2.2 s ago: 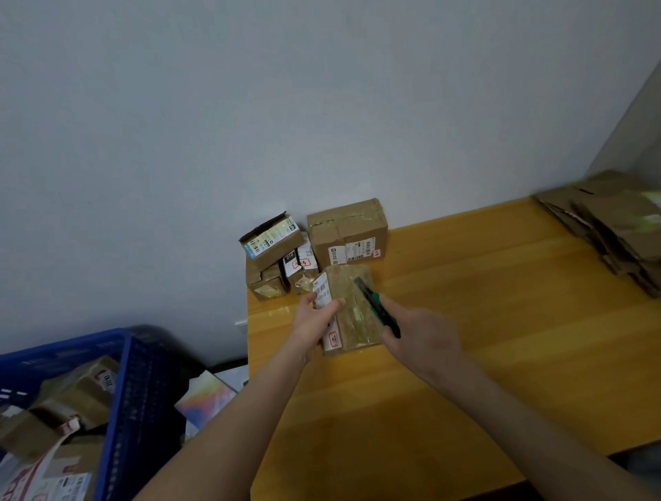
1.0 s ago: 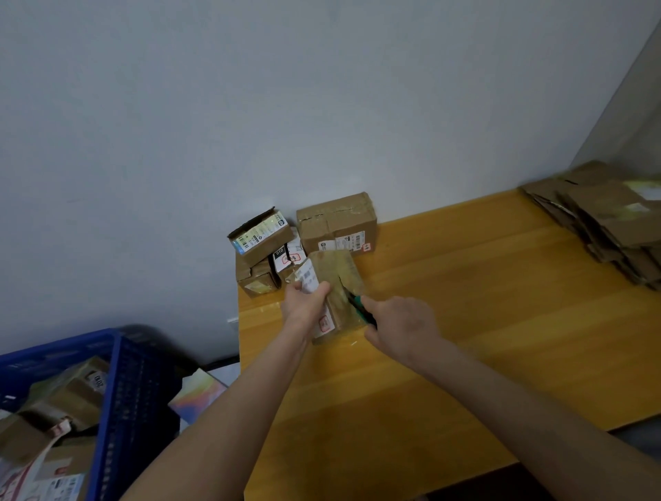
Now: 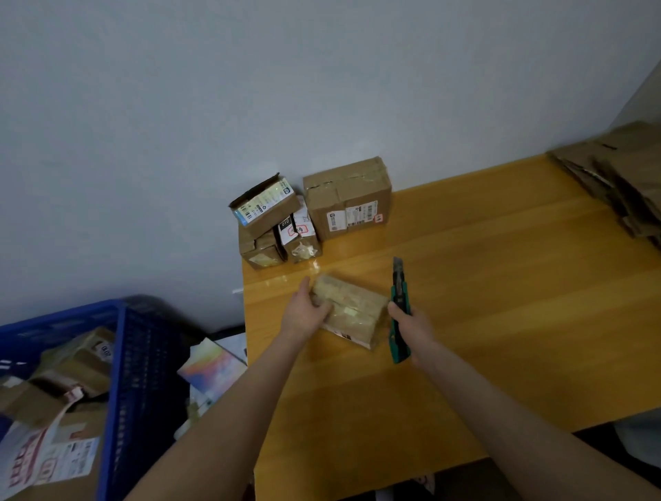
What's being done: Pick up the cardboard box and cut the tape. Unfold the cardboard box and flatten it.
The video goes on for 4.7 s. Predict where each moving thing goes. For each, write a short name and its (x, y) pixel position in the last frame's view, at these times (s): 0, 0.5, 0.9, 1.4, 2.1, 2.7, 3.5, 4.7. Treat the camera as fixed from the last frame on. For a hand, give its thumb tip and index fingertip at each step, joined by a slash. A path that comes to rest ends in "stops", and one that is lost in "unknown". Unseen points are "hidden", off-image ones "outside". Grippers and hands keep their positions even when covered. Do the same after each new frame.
small taped cardboard box with white label: (349, 309) (342, 305) (340, 301) (341, 301) (341, 302) (371, 318) (373, 315) (385, 204)
green and black utility knife: (399, 311) (399, 298) (410, 324) (410, 309) (425, 337) (424, 295) (433, 314) (433, 314)
left hand: (332, 299)/(305, 275) (359, 328)/(359, 267) (352, 321)/(348, 266) (352, 321)/(349, 267) (356, 319)/(347, 267) (371, 319)/(346, 274) (366, 310)/(353, 284) (341, 177)/(354, 186)
right hand: (388, 303)/(391, 307) (391, 296)/(392, 297) (405, 319)/(403, 324) (405, 310)/(404, 295) (419, 329)/(416, 324) (388, 303)/(396, 308) (379, 320)/(381, 323) (422, 222)/(413, 223)

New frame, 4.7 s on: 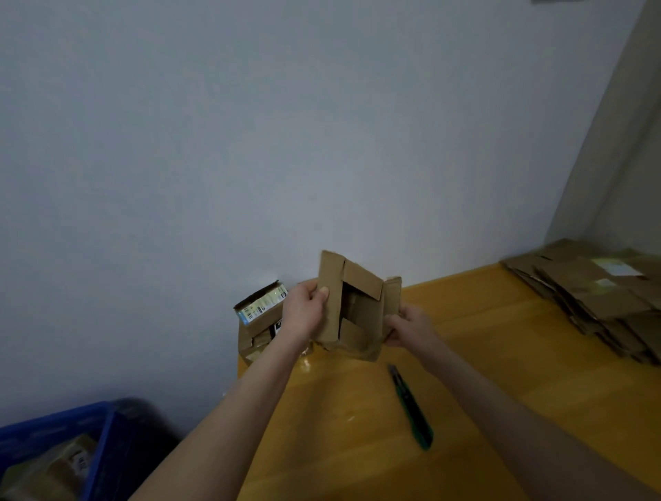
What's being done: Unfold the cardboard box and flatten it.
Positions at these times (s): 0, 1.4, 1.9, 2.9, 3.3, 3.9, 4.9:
small taped cardboard box with white label: (357, 306) (357, 343) (349, 325) (350, 338) (356, 340) (349, 326) (370, 330)
left hand: (323, 287)/(333, 293) (345, 315)/(337, 330) (329, 333)/(300, 323) (325, 350)/(313, 300) (325, 332)/(317, 303) (336, 325)/(316, 315) (329, 316)/(330, 339)
right hand: (387, 320)/(380, 321) (363, 325)/(374, 296) (391, 307)/(396, 324) (392, 333)/(394, 311) (379, 359)/(387, 311) (377, 352)/(381, 304) (382, 341)/(400, 341)

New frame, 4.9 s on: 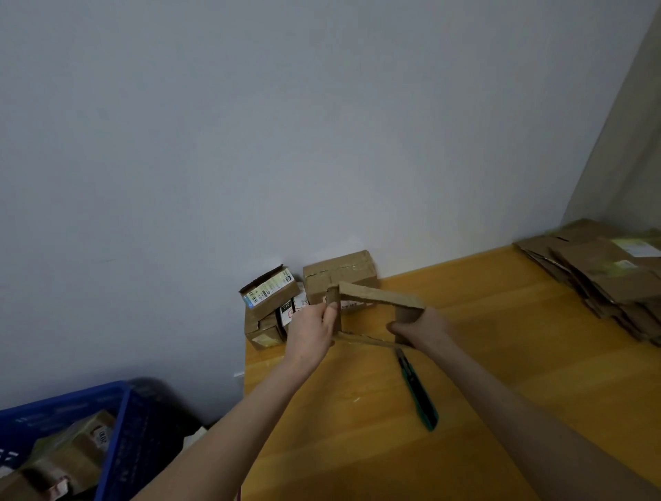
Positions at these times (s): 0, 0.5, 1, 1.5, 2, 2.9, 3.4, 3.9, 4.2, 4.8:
small taped cardboard box with white label: (374, 315) (357, 301) (355, 342) (349, 413) (354, 427) (353, 440) (348, 446) (349, 434) (343, 425) (444, 345)
left hand: (331, 301)/(333, 324) (301, 295)/(324, 302) (317, 353)/(318, 342) (306, 408)/(289, 387) (340, 399)/(333, 375) (338, 417)/(325, 399) (341, 428)/(324, 409) (317, 424)/(295, 401) (316, 428)/(298, 426) (436, 357)/(423, 340)
right hand: (387, 326)/(405, 326) (406, 313)/(396, 308) (383, 346)/(400, 334) (371, 402)/(390, 387) (342, 390)/(342, 365) (344, 397)/(344, 376) (346, 422)/(344, 398) (370, 401)/(379, 371) (358, 433)/(387, 406) (494, 361)/(533, 337)

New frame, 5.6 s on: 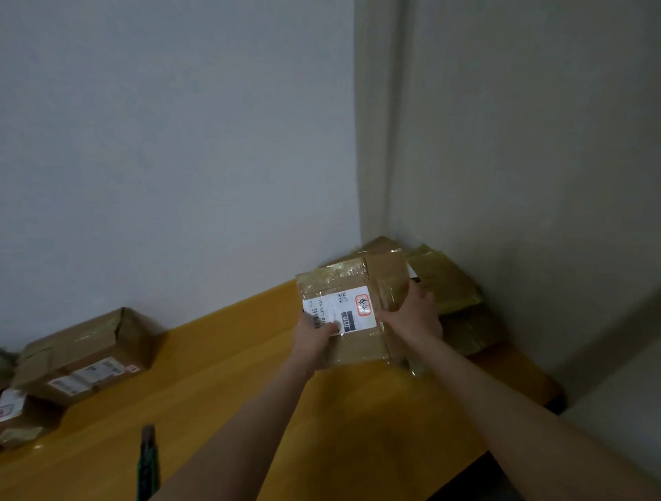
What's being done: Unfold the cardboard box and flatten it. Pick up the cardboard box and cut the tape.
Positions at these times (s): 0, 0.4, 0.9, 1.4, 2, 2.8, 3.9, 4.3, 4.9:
small taped cardboard box with white label: (356, 308) (376, 268) (370, 269) (370, 252) stops
larger brown cardboard box with shipping label: (85, 356) (85, 356) (85, 356) (85, 356) (85, 356) (90, 351) (39, 448) (31, 471) (44, 468)
left hand: (336, 322)/(320, 313) (370, 272)/(350, 262) (367, 266)/(350, 258) (279, 302)/(261, 278) (49, 466)/(33, 427) (42, 372)/(19, 357) outside outside outside
right hand: (370, 311)/(411, 279) (393, 251)/(417, 235) (383, 255)/(387, 248) (294, 274)/(298, 260) (74, 439)/(92, 405) (91, 351)/(122, 319) (48, 434)/(76, 425) (60, 439)/(69, 444) outside/(157, 460)

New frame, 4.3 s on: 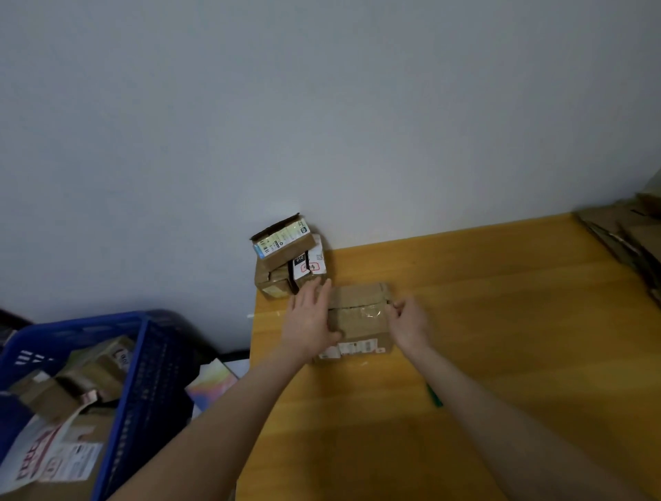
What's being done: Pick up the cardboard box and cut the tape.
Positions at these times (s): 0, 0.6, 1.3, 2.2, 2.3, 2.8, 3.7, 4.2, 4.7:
green and black utility knife: (433, 394) (420, 349) (426, 309) (397, 325) (393, 330) (399, 327) (401, 334) (405, 344) (408, 359)
larger brown cardboard box with shipping label: (351, 319) (350, 321) (357, 306) (348, 327) (348, 330) (328, 328) stops
left hand: (343, 332)/(326, 274) (340, 348)/(333, 284) (332, 317)/(339, 325) (369, 342)/(324, 297) (374, 351)/(319, 295) (327, 358)/(333, 292) (348, 350)/(339, 288) stops
right hand: (387, 303)/(392, 309) (421, 373)/(434, 347) (406, 297)/(408, 300) (385, 320)/(381, 323) (383, 327)/(377, 328) (395, 317)/(396, 314) (400, 336)/(393, 308) (399, 336)/(389, 310) (400, 350)/(394, 329)

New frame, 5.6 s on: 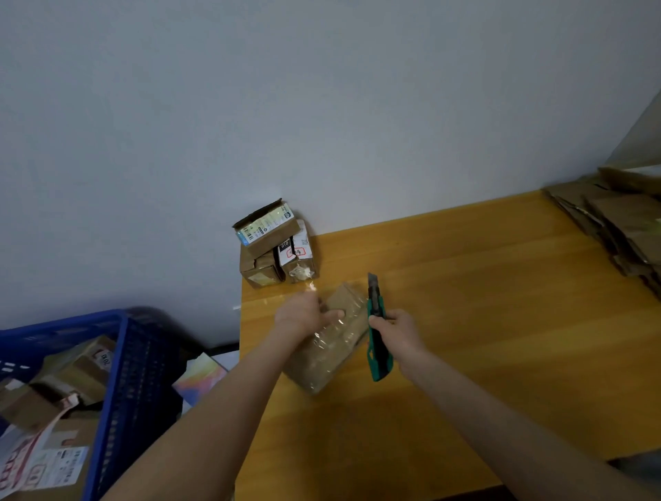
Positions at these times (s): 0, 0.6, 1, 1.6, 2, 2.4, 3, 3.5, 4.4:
green and black utility knife: (377, 329) (367, 296) (381, 284) (375, 298) (368, 301) (368, 308) (362, 309) (396, 311) (386, 298)
larger brown cardboard box with shipping label: (326, 339) (338, 328) (349, 327) (355, 320) (358, 320) (357, 322) (356, 321) (359, 320) (340, 306)
left hand: (343, 312)/(319, 309) (348, 320)/(308, 292) (347, 327)/(346, 285) (335, 333)/(322, 286) (331, 334)/(317, 287) (329, 334)/(316, 288) (328, 333)/(322, 291) (327, 332)/(321, 292) (348, 302)/(325, 299)
right hand: (369, 316)/(375, 317) (361, 291)/(367, 282) (375, 279)/(382, 269) (370, 299)/(370, 287) (367, 303)/(368, 288) (364, 309)/(359, 295) (365, 303)/(358, 303) (402, 303)/(393, 302) (381, 284)/(381, 284)

